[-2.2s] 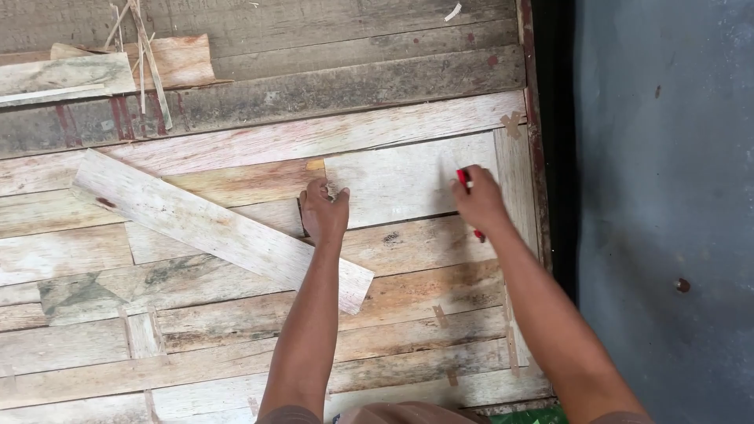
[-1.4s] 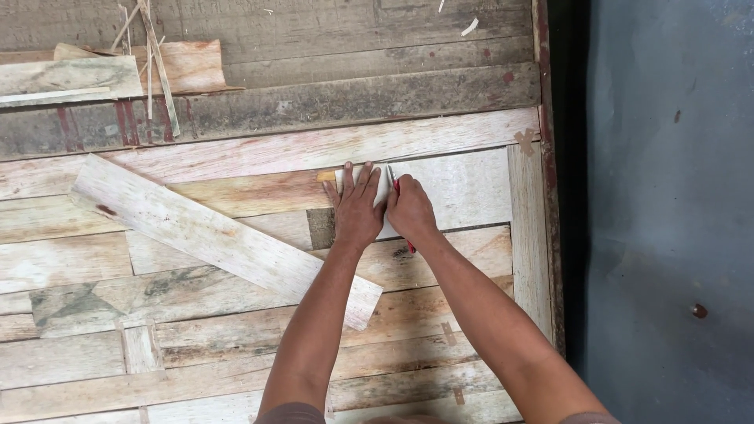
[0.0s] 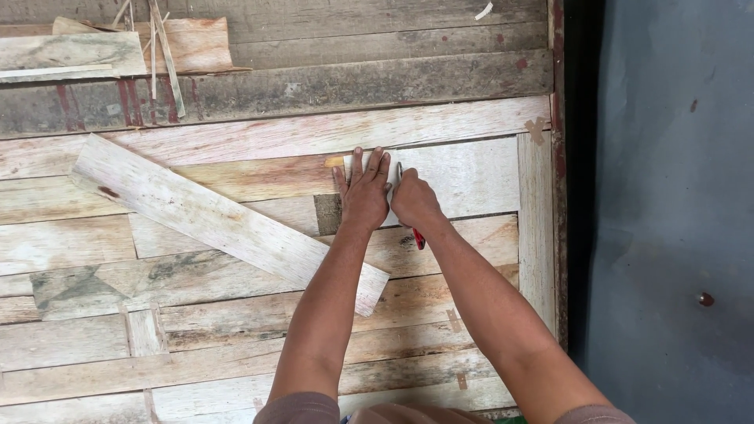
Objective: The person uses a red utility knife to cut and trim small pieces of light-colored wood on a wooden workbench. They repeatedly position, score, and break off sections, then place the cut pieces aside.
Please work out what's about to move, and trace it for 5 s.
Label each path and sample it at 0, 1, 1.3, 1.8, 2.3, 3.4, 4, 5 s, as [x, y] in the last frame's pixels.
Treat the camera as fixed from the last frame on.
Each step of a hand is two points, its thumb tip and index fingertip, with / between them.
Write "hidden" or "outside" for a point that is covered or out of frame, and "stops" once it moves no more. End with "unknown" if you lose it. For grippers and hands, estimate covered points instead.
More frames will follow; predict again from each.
red utility knife: [412, 221] [418, 268] [422, 280] [471, 259] [494, 240] [353, 379] [317, 393] outside
wide pale wood veneer sheet: [442, 181] [437, 183] [435, 182] [434, 184] [433, 192] [290, 401] outside [269, 415]
left hand: [389, 185]/[387, 154] [389, 187]/[387, 156] [389, 187]/[386, 156] [354, 192]/[338, 175] [357, 187]/[346, 186] outside outside outside
right hand: [402, 185]/[405, 188] [407, 242]/[410, 241] [410, 258]/[419, 244] [452, 256]/[457, 250] [482, 219]/[486, 224] [333, 390]/[338, 373] [300, 402]/[305, 387] outside

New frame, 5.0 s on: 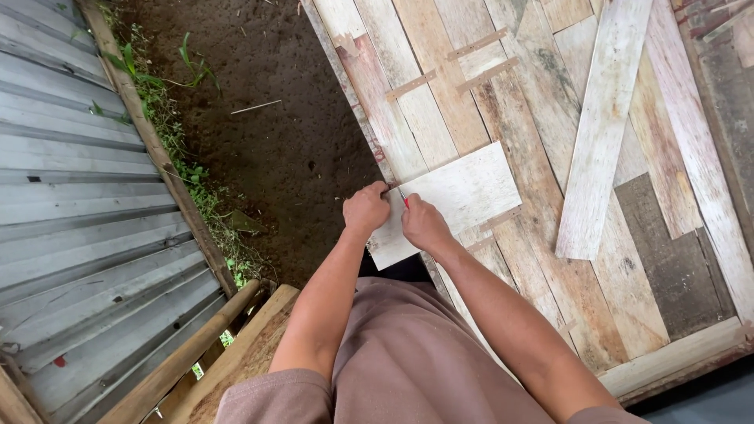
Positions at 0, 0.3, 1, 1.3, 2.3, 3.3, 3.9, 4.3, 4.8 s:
red utility knife: [411, 212] [416, 223] [421, 235] [421, 235] [420, 242] [427, 255] [439, 278] [444, 278] [410, 214]
left hand: [384, 199]/[387, 194] [387, 199]/[389, 194] [389, 196]/[391, 200] [389, 195]/[391, 198] [400, 195]/[390, 197] [400, 196]/[391, 198] [401, 196]/[392, 198] [390, 197]/[389, 196] [383, 199]/[390, 199]
right hand: [408, 212]/[411, 215] [408, 213]/[411, 215] [409, 221]/[415, 223] [412, 225]/[416, 226] [418, 241]/[421, 242] [424, 258]/[427, 260] [433, 281]/[436, 281] [438, 282]/[446, 284] [407, 213]/[410, 215]

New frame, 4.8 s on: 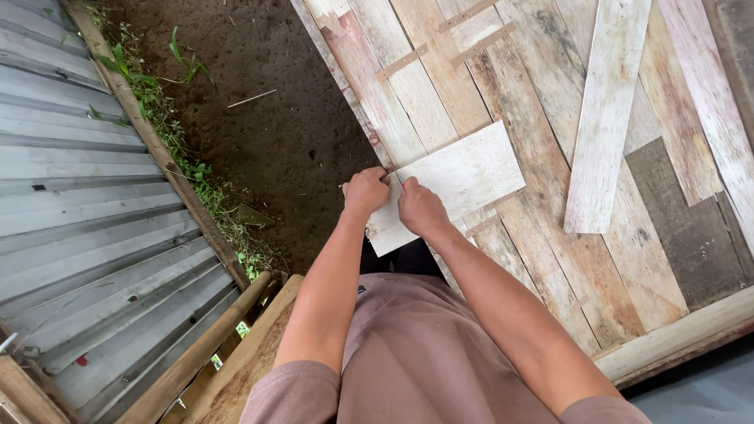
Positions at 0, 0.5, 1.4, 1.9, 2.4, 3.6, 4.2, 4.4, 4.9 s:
red utility knife: [409, 196] [410, 197] [413, 207] [421, 221] [427, 231] [477, 271] [425, 220] stops
left hand: [381, 182]/[388, 181] [387, 181]/[389, 182] [389, 176]/[388, 182] [389, 176]/[388, 180] [389, 175]/[388, 179] [391, 176]/[387, 180] [402, 182]/[381, 173] stops
right hand: [405, 195]/[409, 197] [405, 196]/[409, 198] [412, 208]/[416, 209] [418, 223]/[422, 223] [422, 232]/[425, 234] [462, 278]/[469, 276] [422, 216]/[425, 219] stops

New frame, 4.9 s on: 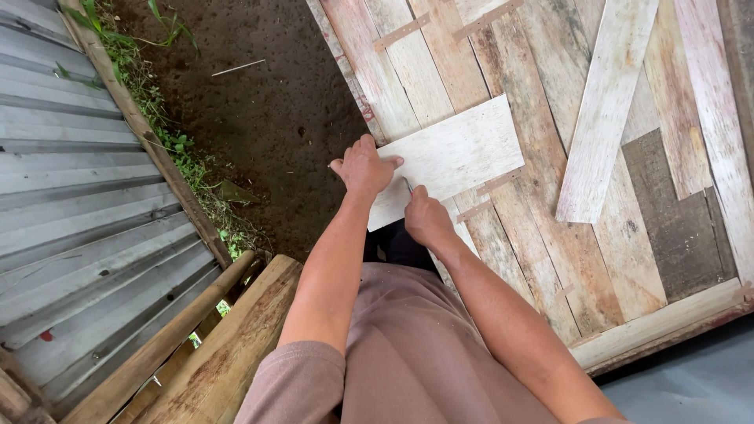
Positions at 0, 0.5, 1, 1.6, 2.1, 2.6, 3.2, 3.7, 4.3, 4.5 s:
red utility knife: [419, 207] [421, 215] [425, 231] [437, 247] [402, 173] [399, 173] [403, 184] [411, 201] [415, 208] [418, 214]
left hand: [399, 164]/[375, 152] [399, 163]/[376, 150] [399, 162]/[376, 152] [379, 158]/[373, 152] [370, 163]/[377, 153] [375, 154]/[377, 154] [377, 152]/[375, 155] [376, 153]/[375, 157] [391, 161]/[378, 159] [392, 158]/[380, 158]
right hand: [413, 205]/[416, 207] [414, 211]/[418, 214] [419, 228]/[424, 230] [424, 240]/[434, 245] [396, 167]/[400, 171] [393, 171]/[397, 172] [401, 183]/[402, 182] [407, 202]/[409, 200] [410, 208]/[413, 208] [413, 213]/[415, 213]

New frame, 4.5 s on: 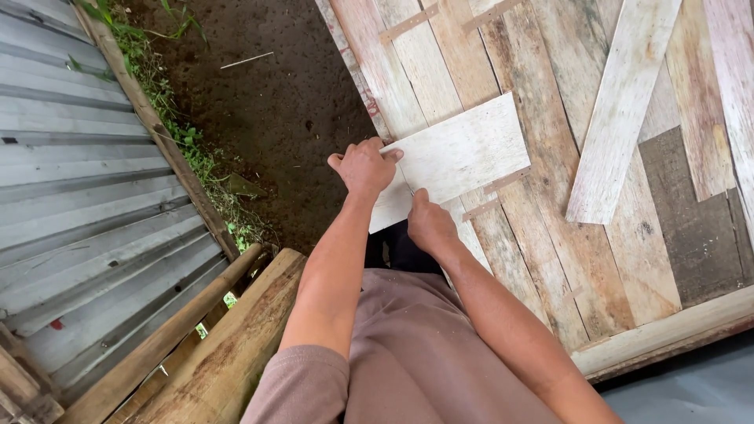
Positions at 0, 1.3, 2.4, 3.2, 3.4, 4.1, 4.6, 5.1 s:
red utility knife: [422, 211] [432, 243] [661, 303] [711, 320] [727, 298] [696, 255] [689, 282] [695, 307]
wide pale wood veneer sheet: [445, 159] [440, 162] [706, 246] outside outside [741, 250] [724, 248] [719, 245]
small pale veneer offcut: hidden hidden hidden [714, 162] [738, 133] outside stops
left hand: [396, 153]/[384, 153] [397, 155]/[382, 155] [638, 194]/[600, 172] outside outside [727, 201]/[719, 188] [689, 193]/[699, 185] [695, 192]/[703, 184]
right hand: [416, 210]/[419, 210] [423, 246]/[431, 245] [651, 270]/[669, 282] [739, 301]/[721, 317] outside/[733, 296] [725, 238]/[703, 252] [705, 266]/[700, 270] [707, 291]/[706, 296]

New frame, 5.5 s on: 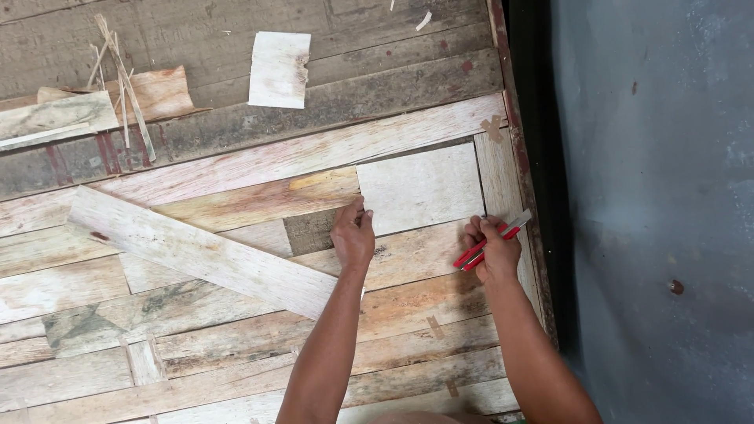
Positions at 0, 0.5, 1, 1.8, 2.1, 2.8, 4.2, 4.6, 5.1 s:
red utility knife: [490, 241] [492, 247] [487, 247] [484, 249] [484, 248] [459, 230] [427, 211] [429, 212] [432, 216]
left hand: [367, 212]/[361, 198] [370, 216]/[364, 204] [369, 217]/[364, 206] [370, 216]/[364, 206] [371, 217]/[366, 207] [352, 206]/[338, 183] [362, 201]/[346, 171] [374, 206]/[344, 169] [376, 210]/[356, 171]
right hand: [480, 222]/[486, 220] [482, 228]/[488, 225] [486, 226]/[487, 218] [482, 231]/[486, 219] [482, 229]/[486, 218] [439, 229]/[443, 206] [416, 219]/[412, 189] [418, 218]/[413, 188] [423, 223]/[416, 194]

